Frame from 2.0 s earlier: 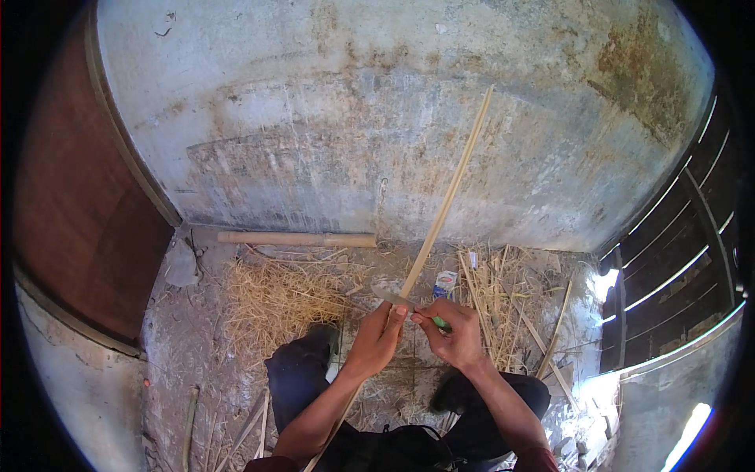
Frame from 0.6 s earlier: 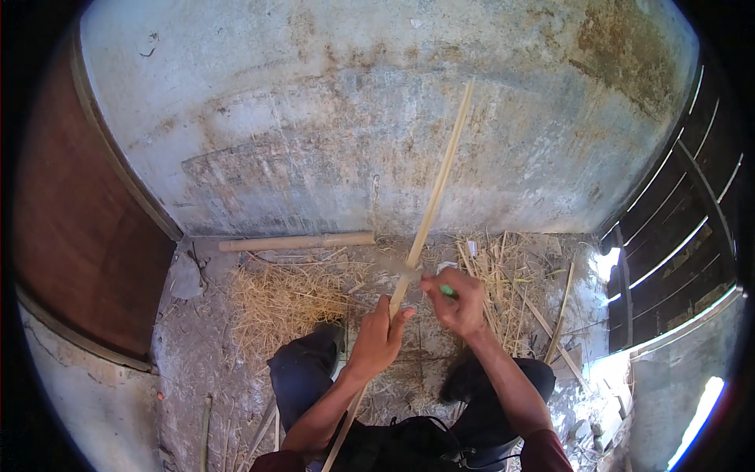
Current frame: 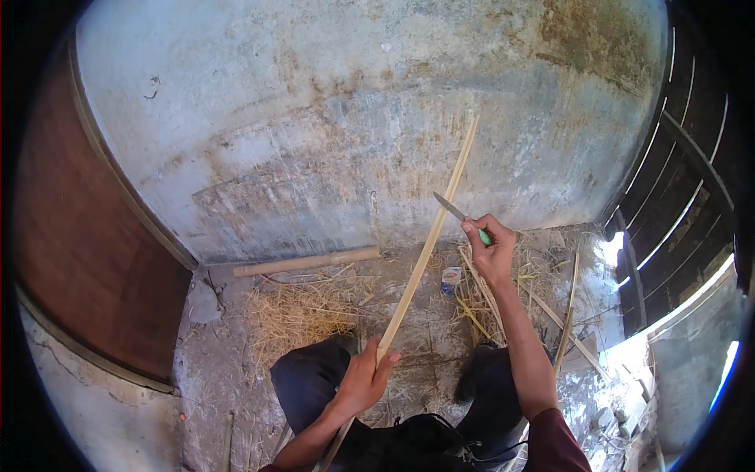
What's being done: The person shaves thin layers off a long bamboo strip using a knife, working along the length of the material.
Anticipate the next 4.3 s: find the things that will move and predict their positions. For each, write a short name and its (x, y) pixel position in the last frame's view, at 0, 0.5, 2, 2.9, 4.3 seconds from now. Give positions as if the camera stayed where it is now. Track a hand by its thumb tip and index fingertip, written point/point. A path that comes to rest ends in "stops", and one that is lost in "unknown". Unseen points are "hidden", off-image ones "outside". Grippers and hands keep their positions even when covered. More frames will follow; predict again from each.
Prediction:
long pale bamboo strip: (407, 295) (396, 317) (419, 369) (444, 389) (444, 412)
green-handled knife: (465, 219) (487, 204) (424, 396) (436, 413) (436, 425)
left hand: (396, 356)/(383, 347) (368, 398)/(354, 391) (409, 411)/(395, 399) (429, 428)/(421, 420) (423, 439)/(426, 441)
right hand: (468, 223)/(473, 229) (487, 208)/(491, 214) (431, 408)/(435, 398) (439, 427)/(450, 421) (444, 433)/(456, 431)

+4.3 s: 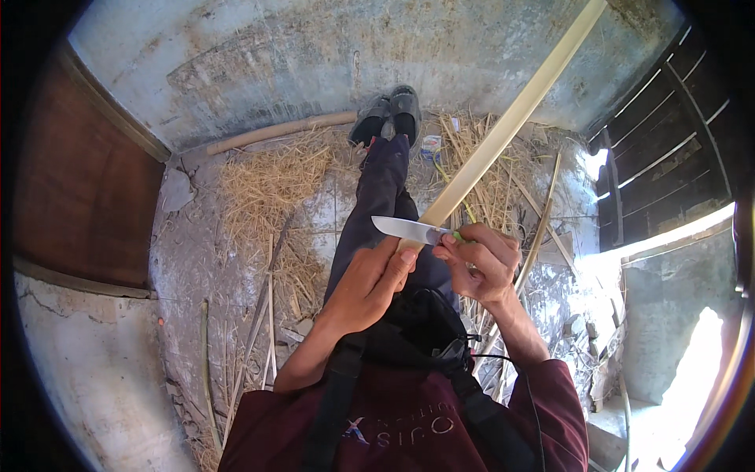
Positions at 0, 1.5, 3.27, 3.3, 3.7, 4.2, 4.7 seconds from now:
long pale bamboo strip: (434, 216) (385, 226) (408, 256) (410, 257) (417, 258) (405, 252) (429, 237)
green-handled knife: (425, 234) (547, 168) (525, 185) (522, 183) (534, 183) (509, 206) (435, 249)
left hand: (411, 249)/(412, 263) (351, 279)/(345, 291) (394, 289)/(382, 292) (395, 291)/(382, 294) (407, 286)/(387, 283) (399, 278)/(387, 283) (406, 279)/(401, 287)
right hand: (434, 248)/(450, 241) (532, 169)/(527, 160) (509, 198)/(490, 178) (506, 197)/(487, 180) (499, 195)/(486, 190) (511, 218)/(526, 196) (438, 265)/(459, 252)

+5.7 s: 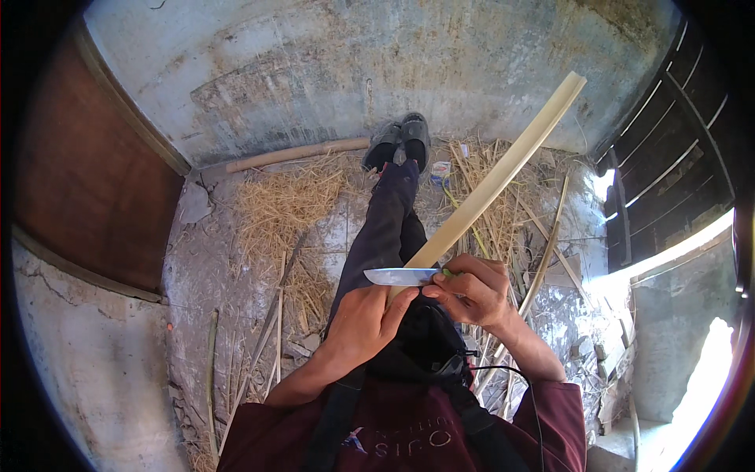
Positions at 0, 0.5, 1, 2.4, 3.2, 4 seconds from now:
long pale bamboo strip: (425, 257) (432, 266) (440, 247) (392, 272) (403, 264) (421, 262)
green-handled knife: (418, 277) (423, 285) (433, 266) (585, 169) (528, 172) (584, 168)
left hand: (411, 295)/(402, 288) (418, 303)/(410, 286) (418, 295)/(404, 274) (367, 310)/(355, 300) (394, 289)/(378, 280) (349, 338)/(335, 297)
right hand: (422, 293)/(440, 281) (426, 294)/(447, 284) (435, 276)/(460, 269) (569, 160)/(571, 170) (512, 181)/(498, 180) (560, 166)/(558, 172)

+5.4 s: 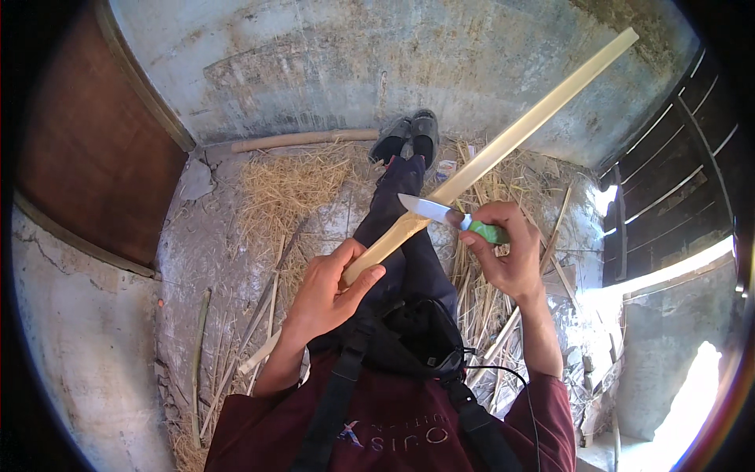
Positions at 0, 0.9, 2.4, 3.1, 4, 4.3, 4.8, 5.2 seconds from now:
long pale bamboo strip: (439, 198) (451, 204) (441, 210) (410, 218) (398, 230) (413, 230) (419, 228) (423, 231)
green-handled knife: (453, 218) (446, 214) (456, 198) (506, 148) (539, 162) (533, 164) (526, 168) (524, 180)
left hand: (382, 268)/(363, 267) (389, 275)/(374, 276) (386, 275)/(368, 280) (362, 277)/(348, 284) (352, 273)/(341, 276) (358, 280)/(345, 279) (416, 265)/(390, 209) (415, 250)/(413, 228)
right hand: (460, 237)/(477, 217) (447, 232)/(464, 230) (463, 216)/(479, 219) (512, 162)/(522, 173) (530, 163)/(515, 162) (512, 162)/(498, 164) (497, 171)/(487, 178) (494, 183)/(481, 181)

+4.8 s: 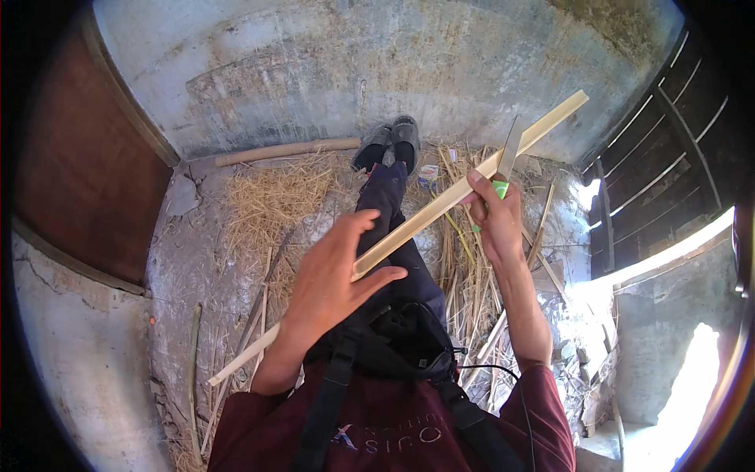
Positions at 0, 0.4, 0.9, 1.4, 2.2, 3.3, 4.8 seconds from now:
long pale bamboo strip: (401, 234) (405, 236) (404, 242) (400, 224) (407, 217) (417, 229) (393, 250)
green-handled knife: (504, 169) (502, 180) (513, 177) (523, 179) (403, 241) (406, 251) (526, 129)
left hand: (400, 269)/(372, 217) (399, 255)/(396, 234) (407, 271)/(388, 237) (388, 245)/(374, 258) (401, 253)/(405, 243) (412, 258)/(406, 259) (383, 276)/(367, 281)
right hand: (475, 173)/(466, 181) (472, 185)/(460, 184) (481, 184)/(470, 179) (505, 188)/(508, 170) (412, 260)/(428, 247) (414, 268)/(440, 262) (518, 140)/(529, 159)

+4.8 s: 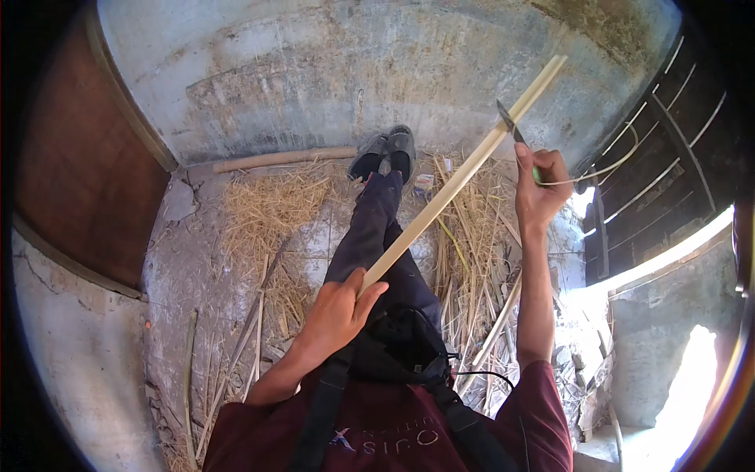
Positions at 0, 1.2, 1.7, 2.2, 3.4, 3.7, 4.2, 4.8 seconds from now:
long pale bamboo strip: (389, 257) (338, 260) (281, 249) (276, 273) (277, 293) stops
green-handled knife: (519, 139) (543, 203) hidden hidden hidden hidden hidden (510, 326)
long tan bamboo strip: (512, 295) (512, 295) (512, 295) (512, 295) (512, 295) (522, 289) (517, 288) (515, 261)
left hand: (380, 282)/(364, 287) (343, 275)/(325, 280) (282, 263)/(272, 270) (274, 313)/(259, 305) (313, 349)/(310, 349) (314, 347)/(311, 346) (312, 331)/(310, 328) (319, 251)/(315, 243)
right hand: (511, 150)/(522, 169) (528, 201)/(530, 205) (457, 331)/(465, 325) (459, 326)/(464, 329) (477, 365)/(479, 366) (460, 372)/(465, 374) (468, 358)/(473, 369) (497, 323)/(509, 320)

